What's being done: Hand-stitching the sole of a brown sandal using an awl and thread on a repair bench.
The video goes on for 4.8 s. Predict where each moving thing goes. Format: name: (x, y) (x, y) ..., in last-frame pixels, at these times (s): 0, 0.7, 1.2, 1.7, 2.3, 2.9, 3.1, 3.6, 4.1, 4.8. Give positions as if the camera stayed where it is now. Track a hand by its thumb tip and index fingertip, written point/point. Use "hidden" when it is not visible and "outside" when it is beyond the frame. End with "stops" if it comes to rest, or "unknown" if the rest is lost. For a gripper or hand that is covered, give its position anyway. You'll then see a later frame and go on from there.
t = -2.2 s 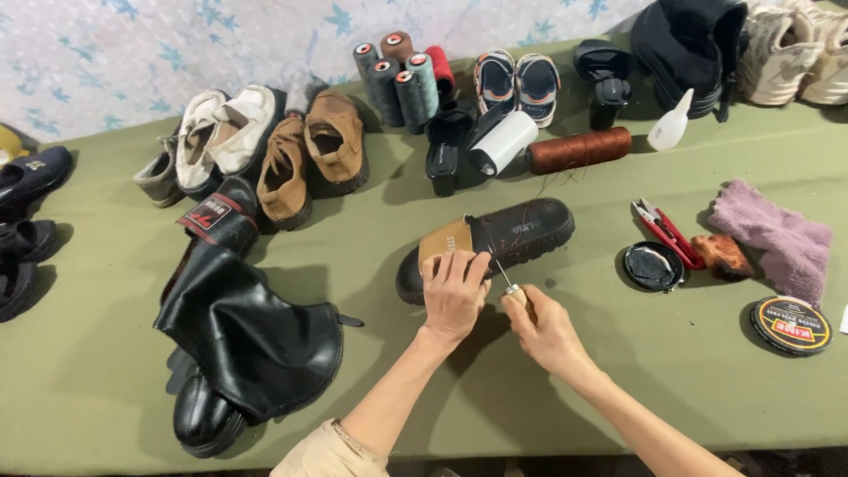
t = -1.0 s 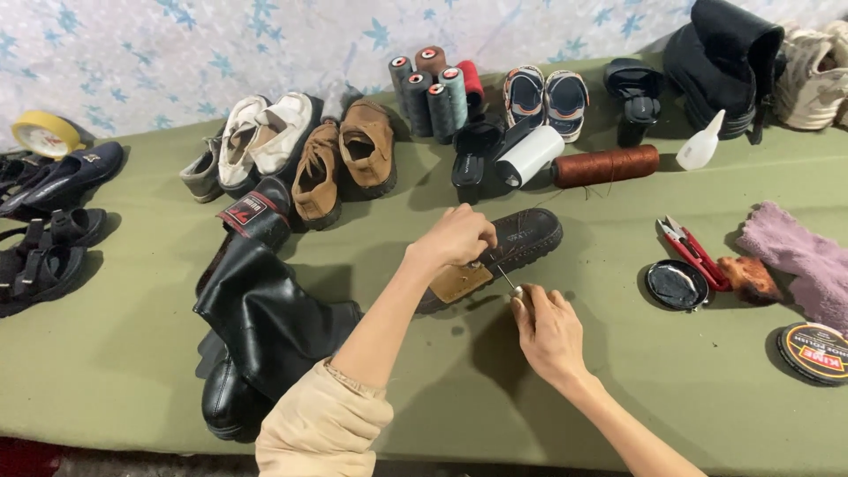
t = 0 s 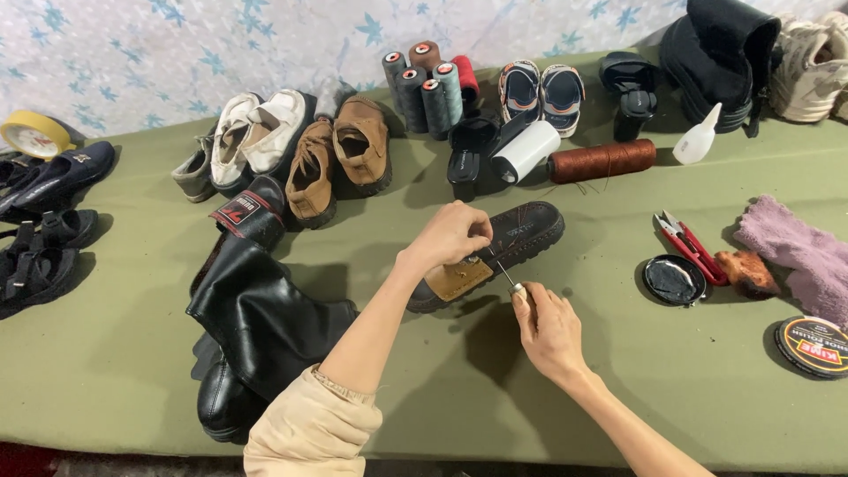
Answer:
black sandal with brown strap: (488, 256) (491, 251) (493, 250) (495, 250) (507, 240) (505, 237) (505, 239) (505, 238) (502, 236) (499, 234)
length of brown thread: (513, 235) (519, 230) (521, 229) (522, 230) (532, 224) (525, 223) (526, 226) stops
left hand: (487, 244)/(486, 242) (489, 246)/(486, 246) (497, 243)/(493, 242) (496, 246)/(497, 244) (498, 247)/(500, 244) (487, 240)/(494, 243) (490, 237)/(497, 238) (490, 241)/(496, 249) (502, 279)/(497, 251) (495, 263)/(492, 250)
right hand: (516, 298)/(520, 294) (524, 291)/(523, 292) (521, 294)/(523, 292) (523, 295)/(519, 296) (532, 289)/(524, 291) (528, 287)/(526, 288) (530, 287)/(528, 287) (529, 287)/(528, 287) (529, 288)/(529, 287) (522, 287)/(519, 283)

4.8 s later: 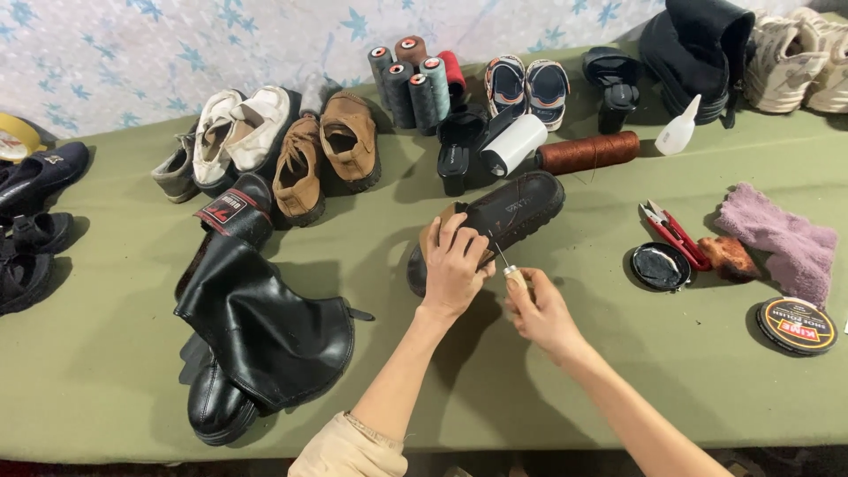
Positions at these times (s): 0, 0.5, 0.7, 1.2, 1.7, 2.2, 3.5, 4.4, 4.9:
black sandal with brown strap: (489, 228) (495, 232) (494, 231) (494, 228) (502, 227) (502, 228) (509, 233) (495, 227) (491, 234)
wooden-handled awl: (511, 274) (513, 276) (513, 274) (510, 275) (513, 280) (511, 284) (518, 290) (542, 291) (549, 300)
left hand: (485, 257)/(482, 244) (491, 261)/(488, 248) (490, 257)/(487, 245) (487, 253)/(485, 241) (493, 259)/(489, 243) (496, 262)/(488, 243) (495, 278)/(487, 224) (495, 255)/(489, 232) (519, 260)/(527, 252)
right hand: (513, 279)/(510, 276) (524, 294)/(534, 290) (522, 293)/(534, 292) (517, 293)/(529, 301) (530, 288)/(516, 306) (525, 301)/(534, 317) (531, 316)/(555, 321) (550, 308)/(540, 331) (552, 317)/(542, 336)

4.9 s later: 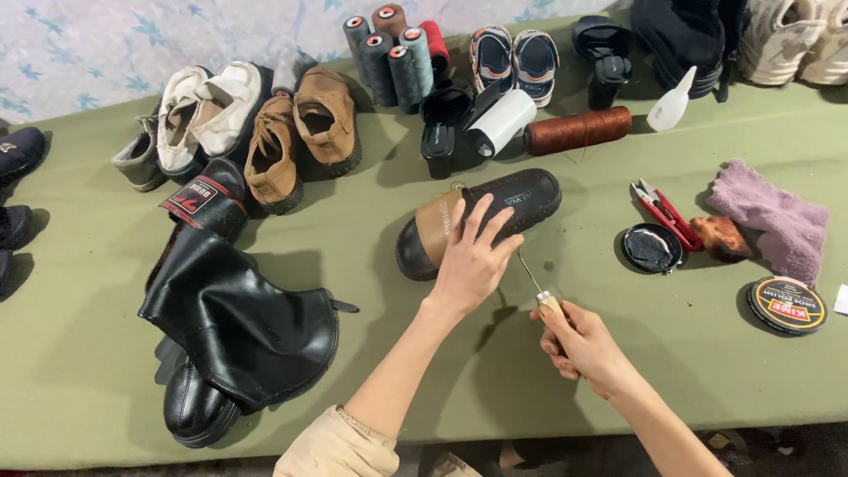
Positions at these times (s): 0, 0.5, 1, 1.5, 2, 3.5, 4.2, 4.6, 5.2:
black sandal with brown strap: (480, 220) (479, 220) (483, 217) (480, 216) (479, 212) (473, 201) (471, 199) (476, 209) (478, 207)
wooden-handled awl: (546, 301) (561, 270) (614, 209) stops
length of brown thread: (495, 226) (495, 226) (495, 226) (501, 236) (508, 239) (513, 248) (514, 304) (506, 314) (506, 310)
left hand: (509, 246)/(517, 238) (510, 254)/(506, 252) (477, 249)/(489, 228) (477, 257)/(456, 194) (477, 252)/(454, 198) (469, 234)/(436, 189) (466, 225)/(436, 188) (475, 243)/(448, 193) (478, 243)/(451, 198)
right hand: (544, 305)/(534, 324) (564, 269)/(544, 284) (528, 265)/(526, 239) (510, 252)/(513, 249) (519, 243)/(518, 242) (524, 272)/(526, 289) (562, 416)/(523, 448) (517, 234)/(513, 228) (504, 228)/(507, 228)

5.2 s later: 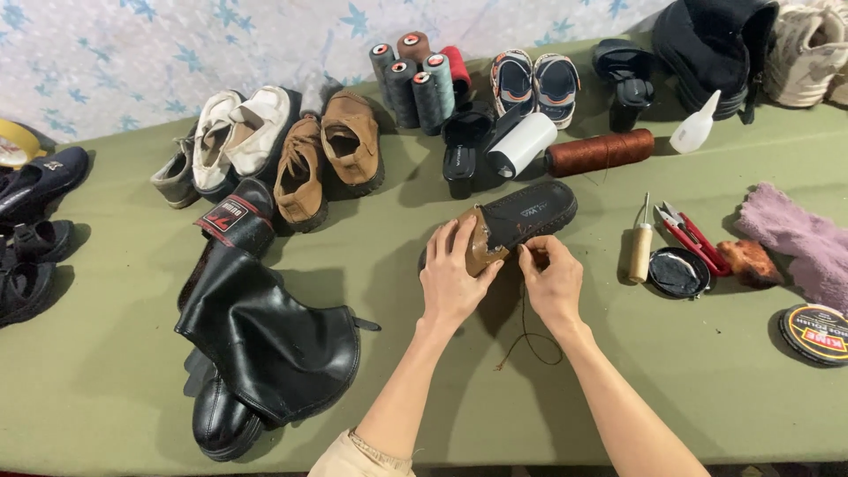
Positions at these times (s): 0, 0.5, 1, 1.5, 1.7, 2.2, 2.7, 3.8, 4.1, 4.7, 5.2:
black sandal with brown strap: (498, 228) (498, 233) (499, 232) (498, 230) (499, 231) (499, 231) (494, 221) (511, 225) (512, 230) (484, 227) (482, 241)
length of brown thread: (526, 331) (527, 331) (526, 331) (526, 331) (525, 332) (526, 332) (529, 332) (506, 266) (501, 268) (548, 288) (596, 349)
left hand: (498, 264)/(471, 219) (497, 268)/(472, 220) (495, 271)/(473, 222) (495, 270)/(472, 220) (496, 271)/(473, 222) (497, 271)/(473, 226) (485, 257)/(456, 216) (500, 258)/(476, 226) (497, 257)/(487, 230) (476, 252)/(470, 236) (473, 283)/(486, 265)
right hand: (525, 249)/(527, 249) (525, 265)/(526, 268) (520, 257)/(526, 257) (531, 266)/(532, 263) (524, 262)/(530, 255) (526, 260)/(526, 259) (515, 260)/(513, 263) (509, 269)/(506, 268) (506, 276)/(502, 272) (562, 294)/(555, 293) (604, 342)/(613, 345)

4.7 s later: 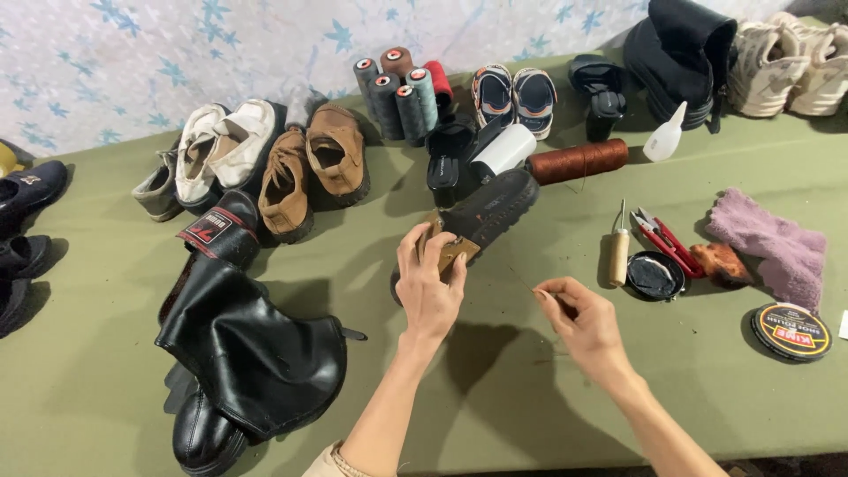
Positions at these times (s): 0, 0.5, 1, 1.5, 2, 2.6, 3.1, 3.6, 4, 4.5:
black sandal with brown strap: (466, 232) (465, 246) (465, 245) (461, 244) (459, 248) (463, 246) (468, 245) (465, 247) (468, 244) (467, 241)
wooden-handled awl: (619, 245) (619, 245) (619, 245) (619, 245) (619, 245) (619, 245) (618, 239) (607, 245) (526, 311) (512, 299)
length of brown thread: (530, 291) (578, 349) (529, 349) (518, 335) (511, 335) (621, 367) stops
left hand: (459, 257)/(453, 241) (457, 287)/(470, 270) (454, 282)/(448, 242) (454, 286)/(451, 247) (454, 288)/(452, 249) (455, 284)/(453, 248) (471, 292)/(436, 226) (459, 286)/(436, 222) (471, 284)/(435, 217) (465, 279)/(435, 217)
right hand: (544, 296)/(537, 296) (585, 342)/(593, 344) (507, 257)/(506, 238) (483, 243)/(481, 242) (478, 203)/(472, 204) (610, 277)/(651, 271) (589, 263)/(641, 267) (619, 278)/(614, 285) (537, 334)/(535, 312) (520, 316)/(515, 293)

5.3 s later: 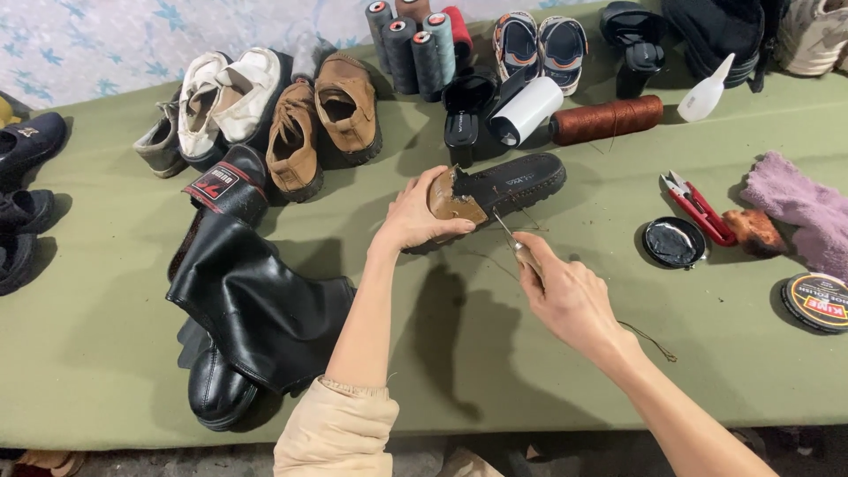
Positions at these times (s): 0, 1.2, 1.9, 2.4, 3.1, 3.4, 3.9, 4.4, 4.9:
black sandal with brown strap: (480, 199) (484, 199) (483, 197) (482, 196) (482, 199) (484, 197) (497, 176) (474, 176) (463, 229)
wooden-handled awl: (519, 248) (510, 234) (509, 230) (518, 234) (525, 245) (557, 253) (571, 247) (565, 232) (641, 125)
length of brown thread: (643, 337) (643, 337) (643, 337) (643, 337) (643, 337) (643, 337) (530, 239) (517, 234) (570, 185)
left hand: (476, 234)/(446, 169) (477, 233)/(449, 171) (473, 229)/(447, 169) (475, 230)/(447, 169) (476, 232)/(447, 170) (482, 232)/(447, 172) (492, 234)/(442, 170) (471, 236)/(410, 174) (472, 270)/(418, 218)
right hand: (528, 264)/(516, 244) (525, 266)/(512, 239) (530, 265)/(516, 235) (536, 265)/(524, 239) (541, 269)/(529, 245) (569, 277)/(562, 251) (541, 253)/(538, 243) (535, 241)/(528, 230) (615, 150)/(605, 136)

